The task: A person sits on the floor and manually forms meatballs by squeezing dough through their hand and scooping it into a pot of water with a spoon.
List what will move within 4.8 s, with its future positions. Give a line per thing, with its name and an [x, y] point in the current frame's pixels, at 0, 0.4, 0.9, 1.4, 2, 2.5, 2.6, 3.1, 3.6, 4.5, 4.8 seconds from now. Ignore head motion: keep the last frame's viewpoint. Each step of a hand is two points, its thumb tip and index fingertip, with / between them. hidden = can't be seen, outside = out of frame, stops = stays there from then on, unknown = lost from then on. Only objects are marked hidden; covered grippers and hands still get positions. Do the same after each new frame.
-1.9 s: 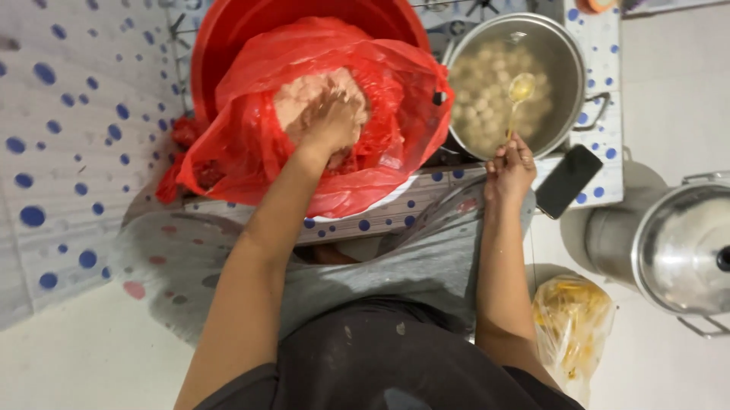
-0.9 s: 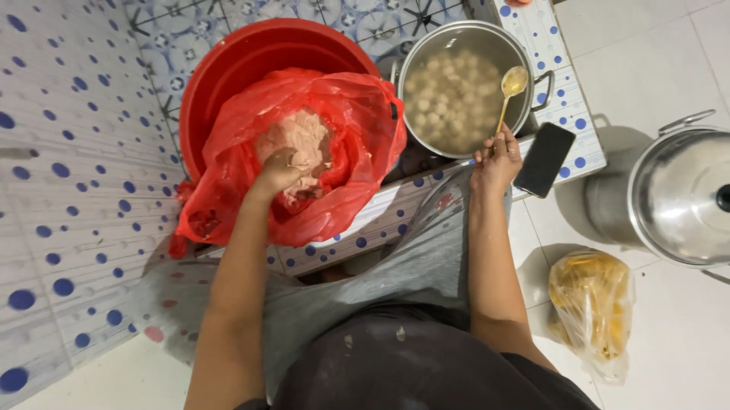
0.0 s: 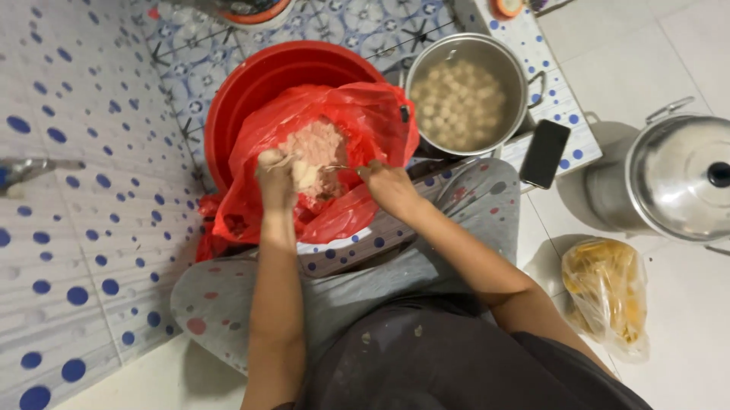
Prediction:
gold spoon: [333, 167] [365, 194] [368, 165] [364, 165] [363, 162] [353, 141] [342, 135] [302, 141] [351, 151] [486, 55] [450, 104]
pale dough meatball: [269, 158] [277, 153] [283, 145] [296, 146] [290, 144] [284, 143] [288, 142] [294, 148] [334, 143] hidden hidden
left hand: [295, 156]/[285, 155] [292, 143]/[295, 150] [320, 140]/[304, 144] [311, 142]/[306, 141] [315, 141]/[300, 134] [302, 136]/[305, 143] [318, 144]/[304, 130] [320, 145]/[314, 145] [323, 158]/[323, 155] [329, 188]/[327, 175] [313, 149]/[316, 147]
right hand: [374, 173]/[362, 177] [394, 200]/[387, 201] [398, 188]/[388, 181] [391, 188]/[384, 180] [390, 185]/[382, 179] [385, 166]/[378, 158] [377, 159]/[368, 149] [344, 160]/[328, 151] [384, 165]/[379, 160] [494, 85]/[495, 76] [458, 156]/[454, 137]

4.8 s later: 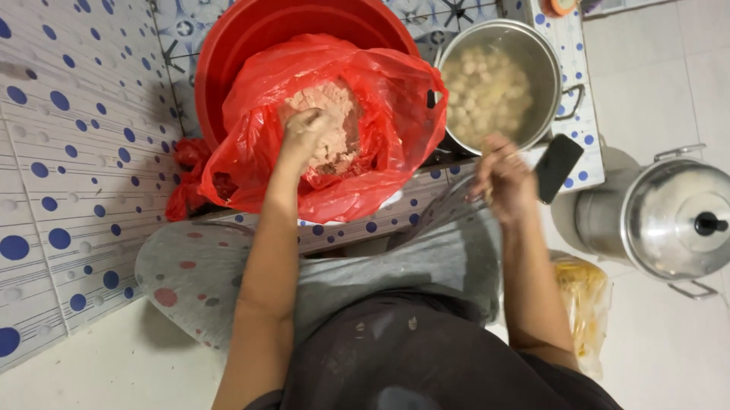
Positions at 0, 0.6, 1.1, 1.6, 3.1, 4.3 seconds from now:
gold spoon: [494, 102] [401, 175] [404, 179] [404, 176] [359, 129] [493, 114]
pale dough meatball: hidden [297, 113] [301, 119] [306, 122] [307, 118] [478, 101]
left hand: [329, 119]/[333, 117] [330, 122]/[316, 113] [329, 126]/[319, 112] [324, 112]/[329, 131] [342, 124]/[330, 108] [333, 149]/[327, 134]
right hand: [488, 162]/[487, 140] [419, 217]/[413, 199] [424, 223]/[414, 203] [422, 217]/[414, 199] [396, 162]/[385, 149] [509, 138]/[505, 134]

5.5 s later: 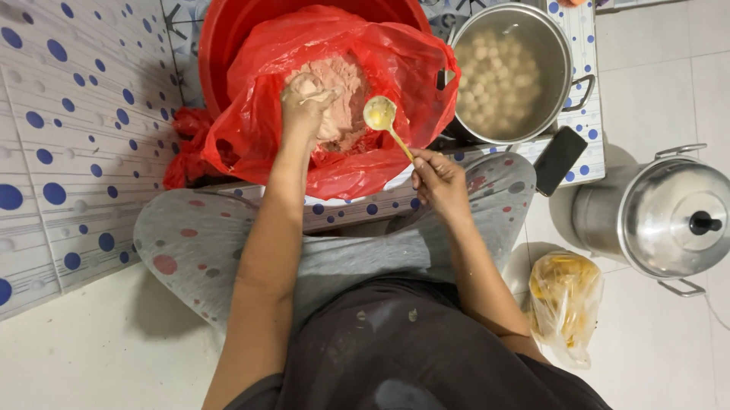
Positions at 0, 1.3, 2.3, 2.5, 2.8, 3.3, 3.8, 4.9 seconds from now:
gold spoon: [391, 130] [401, 126] [402, 120] [401, 105] [373, 81] [347, 95] [447, 81] [515, 82]
pale dough meatball: [306, 87] [325, 82] [319, 80] [316, 80] [326, 83] [331, 88] [430, 62] hidden
left hand: [339, 94]/[319, 82] [358, 91]/[337, 66] [347, 86]/[338, 85] [325, 67]/[331, 95] [359, 93]/[342, 72] [348, 99]/[348, 90] [339, 117]/[339, 101] [355, 90]/[343, 86]
right hand: [418, 161]/[408, 151] [423, 157]/[414, 149] [425, 151]/[417, 143] [426, 140]/[417, 130] [407, 119]/[395, 103] [381, 124]/[368, 109] [473, 111]/[467, 120] [520, 110]/[516, 104]

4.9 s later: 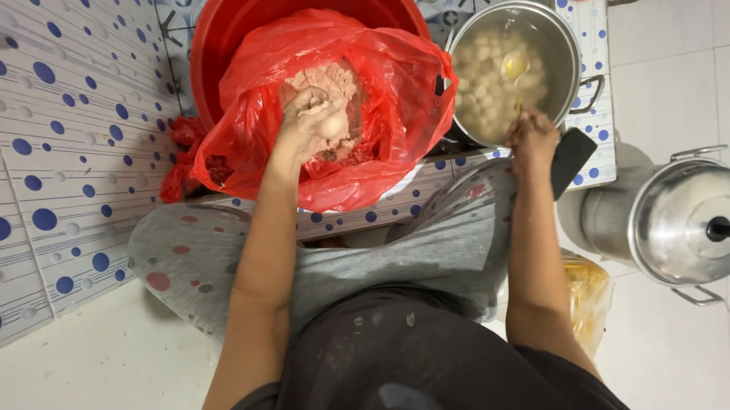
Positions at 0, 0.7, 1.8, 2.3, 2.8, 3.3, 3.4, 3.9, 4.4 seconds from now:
gold spoon: [517, 84] [494, 95] [495, 88] [493, 87] [500, 72] [364, 93] [353, 91] [356, 117] [507, 69]
pale dough meatball: hidden [321, 95] [318, 91] [312, 89] [312, 94] [325, 95] [326, 99] [340, 108] [491, 53]
left hand: [343, 102]/[332, 97] [353, 107]/[330, 94] [354, 98]/[345, 83] [326, 79]/[332, 87] [346, 98]/[329, 106] [360, 108]/[343, 83] [358, 105]/[343, 95] [348, 113]/[347, 107] [347, 112]/[341, 112]
right hand: [522, 113]/[518, 108] [498, 127]/[497, 116] [500, 118]/[498, 108] [500, 119]/[498, 109] [508, 110]/[506, 98] [409, 131]/[390, 115] [407, 134]/[388, 117] [393, 143]/[380, 138] [522, 108]/[516, 100]

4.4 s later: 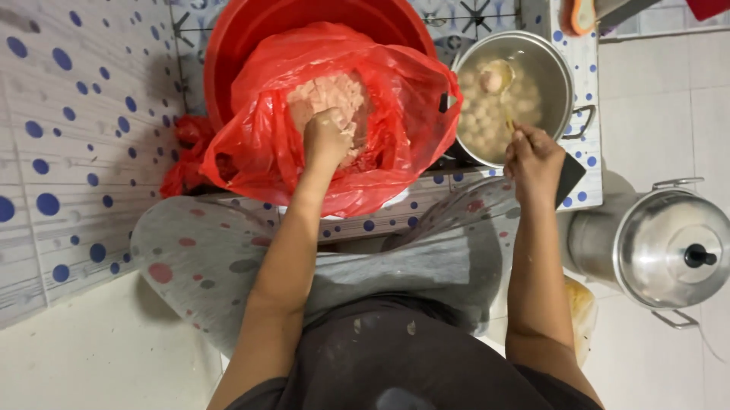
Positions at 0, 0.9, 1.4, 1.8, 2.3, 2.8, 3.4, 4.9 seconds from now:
gold spoon: [505, 96] [517, 114] [528, 118] [526, 117] [524, 118] [522, 117] [522, 116] [354, 113]
pale dough meatball: hidden hidden hidden [318, 105] [323, 104] [330, 102] [327, 100] [333, 108]
left hand: [350, 125]/[345, 125] [331, 148]/[329, 141] [344, 108]/[339, 105] [348, 109]/[333, 108] [349, 105]/[347, 105] [352, 100]/[347, 98] [361, 115]/[350, 100] [362, 116]/[358, 110]
right hand: [517, 132]/[512, 125] [519, 149]/[519, 137] [524, 153]/[526, 142] [524, 152]/[524, 140] [521, 150]/[521, 141] [520, 150]/[519, 142] [520, 149]/[520, 140] [400, 152]/[380, 131]

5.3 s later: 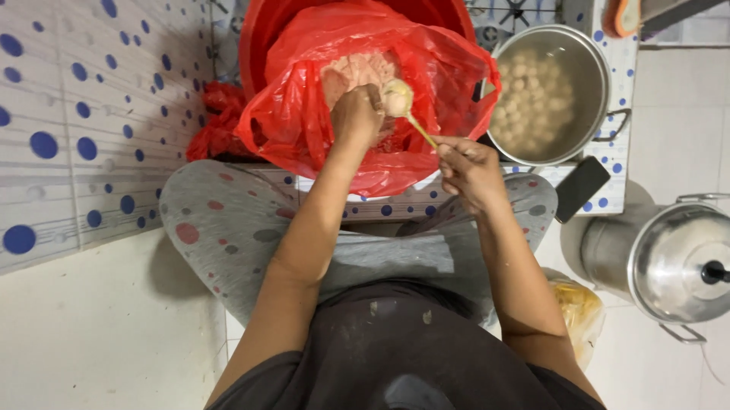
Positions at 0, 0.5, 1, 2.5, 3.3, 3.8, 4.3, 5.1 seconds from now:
gold spoon: [411, 117] [554, 116] [509, 93] [544, 121] [536, 119] [543, 118] [520, 78] [403, 84]
pale dough meatball: [395, 100] [544, 106] hidden hidden hidden hidden hidden hidden
left hand: [381, 110]/[383, 107] [373, 113]/[375, 103] [401, 89]/[371, 98] [375, 69]/[371, 91] [400, 92]/[392, 78] [388, 67]/[393, 100] [407, 93]/[390, 96] [400, 98]/[397, 95]
right hand: [442, 147]/[434, 137] [561, 140]/[559, 131] [523, 133]/[519, 128] [539, 159]/[538, 147] [533, 155]/[530, 148] [540, 157]/[539, 150] [527, 132]/[524, 117] [453, 134]/[433, 109]

